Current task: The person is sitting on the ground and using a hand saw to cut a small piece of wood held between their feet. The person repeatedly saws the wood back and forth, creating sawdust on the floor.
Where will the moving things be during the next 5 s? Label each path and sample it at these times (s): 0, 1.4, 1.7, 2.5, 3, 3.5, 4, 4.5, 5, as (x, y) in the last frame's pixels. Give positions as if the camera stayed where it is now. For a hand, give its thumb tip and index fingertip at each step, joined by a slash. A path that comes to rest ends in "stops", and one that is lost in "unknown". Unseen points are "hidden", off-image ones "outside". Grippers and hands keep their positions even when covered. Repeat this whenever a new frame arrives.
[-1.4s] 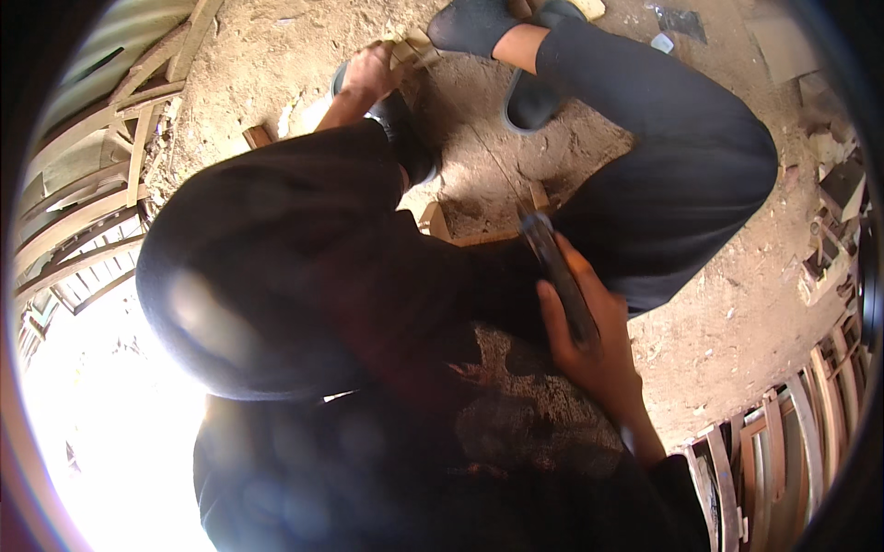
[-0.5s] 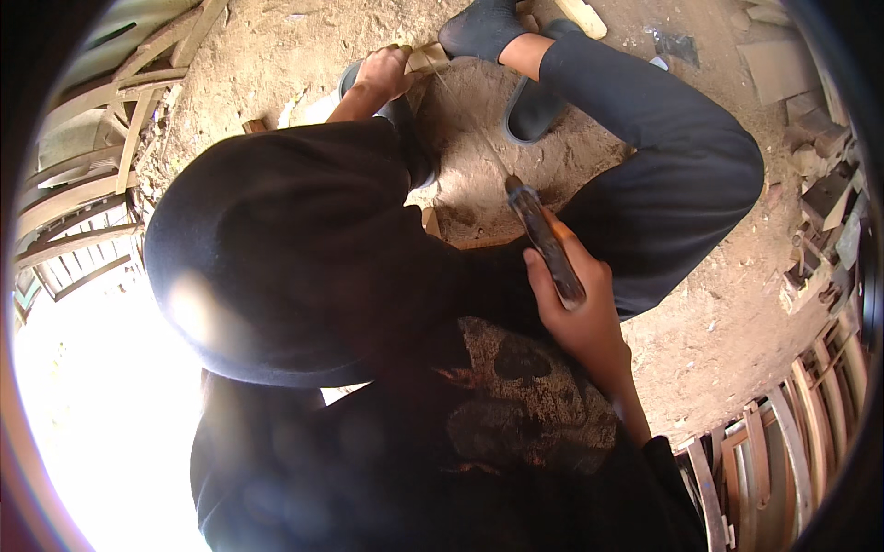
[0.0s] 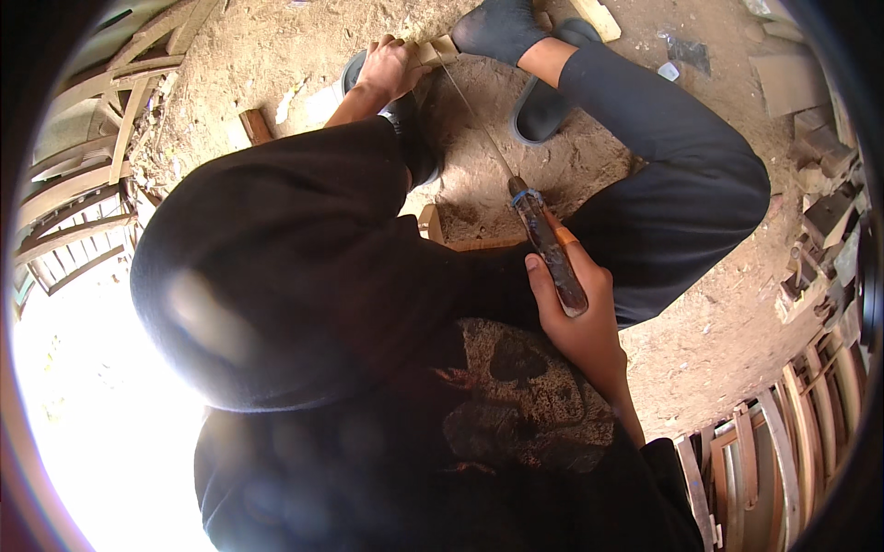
hand saw with dark wooden handle: (518, 188) (546, 226) (554, 230) (518, 179) (555, 232) (530, 173) (521, 165) (514, 145) (524, 140)
right hand: (535, 260)/(542, 222) (559, 299)/(570, 252) (564, 296)/(574, 251) (543, 269)/(551, 226) (566, 297)/(580, 251) (554, 260)/(564, 216) (542, 235)/(548, 202) (532, 205)/(540, 175) (546, 196)/(548, 170)

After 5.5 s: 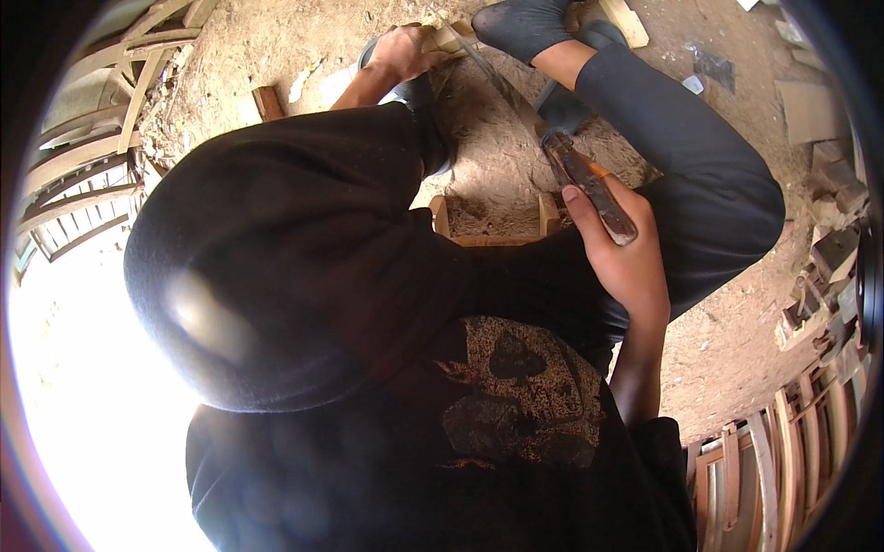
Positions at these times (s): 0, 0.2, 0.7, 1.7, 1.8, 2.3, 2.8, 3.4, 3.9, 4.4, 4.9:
hand saw with dark wooden handle: (547, 137) (549, 129) (669, 67) (643, 66) (667, 66) (603, 57) (536, 70) (534, 70) (530, 69) (560, 54) (528, 66)
right hand: (568, 193)/(572, 170) (573, 183)/(577, 157) (718, 124)/(692, 110) (694, 108)/(676, 119) (714, 117)/(693, 118) (665, 100)/(643, 107) (584, 102)/(568, 94) (576, 104)/(563, 93) (572, 105)/(559, 101) (601, 95)/(583, 85) (568, 105)/(556, 96)

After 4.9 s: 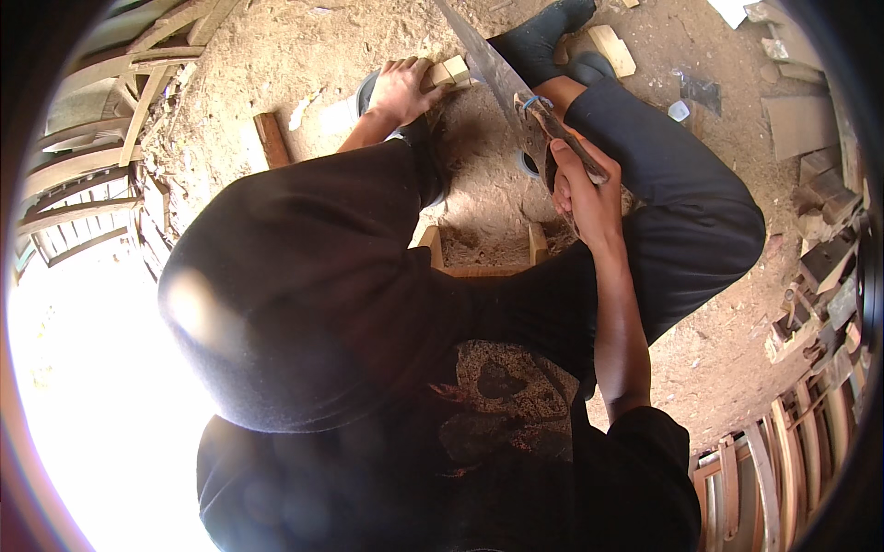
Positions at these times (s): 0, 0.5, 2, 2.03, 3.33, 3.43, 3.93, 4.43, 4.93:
hand saw with dark wooden handle: (518, 105) (512, 107) (514, 112) (514, 114) (513, 109) (514, 109) (541, 212) (543, 250) (526, 239)
right hand: (554, 144)/(544, 133) (544, 146)/(535, 131) (545, 149)/(539, 131) (545, 151)/(540, 132) (545, 148)/(538, 134) (545, 150)/(540, 136) (571, 289)/(577, 253) (562, 323)/(575, 281) (541, 323)/(557, 278)

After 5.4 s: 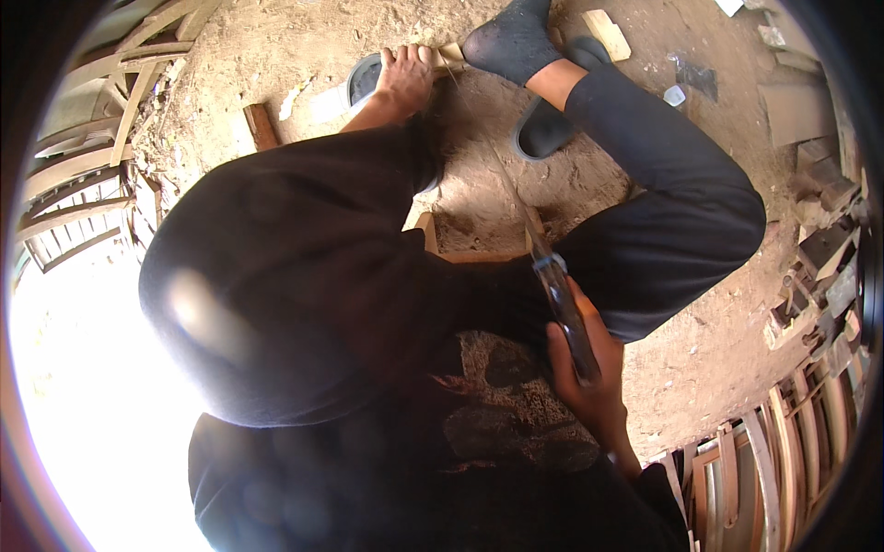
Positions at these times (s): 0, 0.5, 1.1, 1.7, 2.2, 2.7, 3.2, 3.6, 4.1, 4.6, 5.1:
hand saw with dark wooden handle: (540, 248) (524, 212) (518, 192) (533, 219) (507, 170) (540, 232) (507, 170) (512, 172) (543, 225) (515, 163) (543, 220)
left hand: (424, 73)/(419, 55) (438, 71)/(419, 52) (427, 70)/(408, 52) (430, 73)/(409, 52) (433, 75)/(409, 55) (434, 71)/(408, 50) (440, 68)/(417, 50) (440, 66)/(419, 50) (441, 65)/(420, 46) (445, 64)/(424, 46) (444, 72)/(422, 44)
right hand: (550, 321)/(564, 275) (535, 301)/(554, 251) (532, 268)/(546, 224) (536, 288)/(551, 244) (520, 255)/(532, 212) (542, 286)/(556, 240) (524, 250)/(535, 210) (533, 254)/(542, 211) (545, 284)/(561, 240) (538, 245)/(545, 204) (557, 282)/(567, 240)

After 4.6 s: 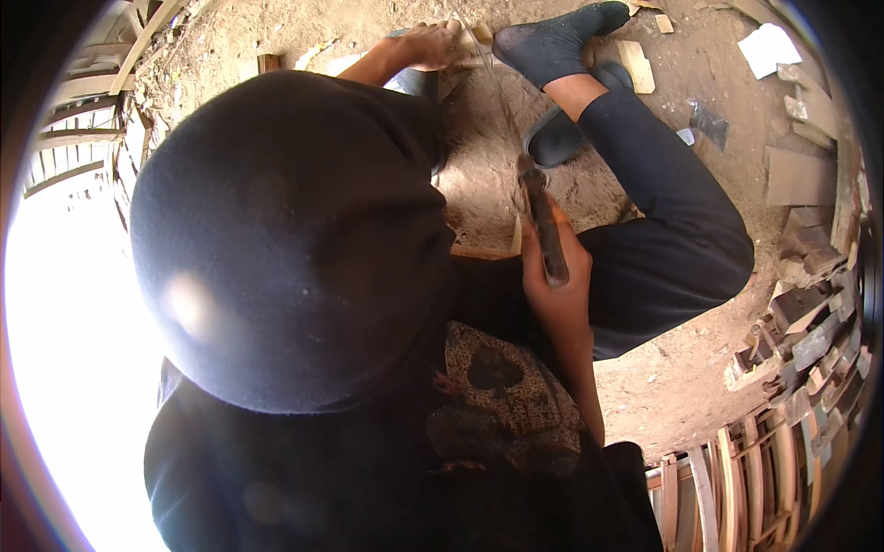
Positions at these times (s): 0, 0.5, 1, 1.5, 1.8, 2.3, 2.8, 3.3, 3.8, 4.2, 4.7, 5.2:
hand saw with dark wooden handle: (526, 167) (544, 227) (539, 194) (538, 226) (537, 215) (533, 238) (526, 202) (514, 208) (512, 205) (495, 148) (499, 151) (482, 100)
left hand: (469, 56)/(452, 34) (467, 64)/(451, 32) (474, 67)/(450, 35) (470, 67)/(447, 37) (469, 69)/(451, 38) (468, 72)/(452, 37) (460, 64)/(452, 34) (470, 62)/(451, 47) (463, 63)/(444, 47) (462, 60)/(446, 46) (464, 66)/(447, 50) (454, 70)/(442, 51)
right hand: (534, 250)/(547, 212) (548, 289)/(564, 250) (547, 266)/(560, 224) (542, 292)/(558, 253) (539, 293)/(557, 254) (531, 299)/(553, 257) (527, 278)/(546, 239) (513, 280)/(535, 241) (509, 263)/(527, 228) (495, 205)/(503, 181) (493, 190)/(506, 159) (482, 171)/(492, 135)

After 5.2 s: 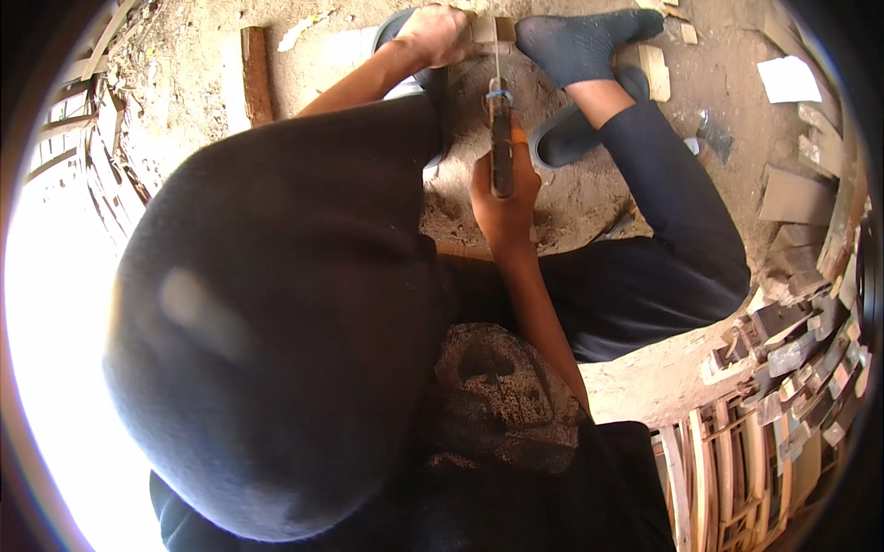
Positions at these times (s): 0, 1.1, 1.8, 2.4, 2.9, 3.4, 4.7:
hand saw with dark wooden handle: (499, 94) (499, 107) (501, 139) (505, 50) (497, 127) (506, 96) (537, 210)
left hand: (462, 52)/(449, 30) (473, 49)/(453, 34) (465, 53)/(452, 33) (470, 48)/(457, 29) (461, 52)/(443, 31) (470, 50)/(460, 26) (476, 47)/(467, 17)
right hand: (492, 171)/(505, 133) (500, 178)/(516, 140) (500, 179)/(510, 149) (501, 131)/(510, 97) (495, 160)/(510, 126) (502, 165)/(513, 126) (540, 299)/(557, 256)

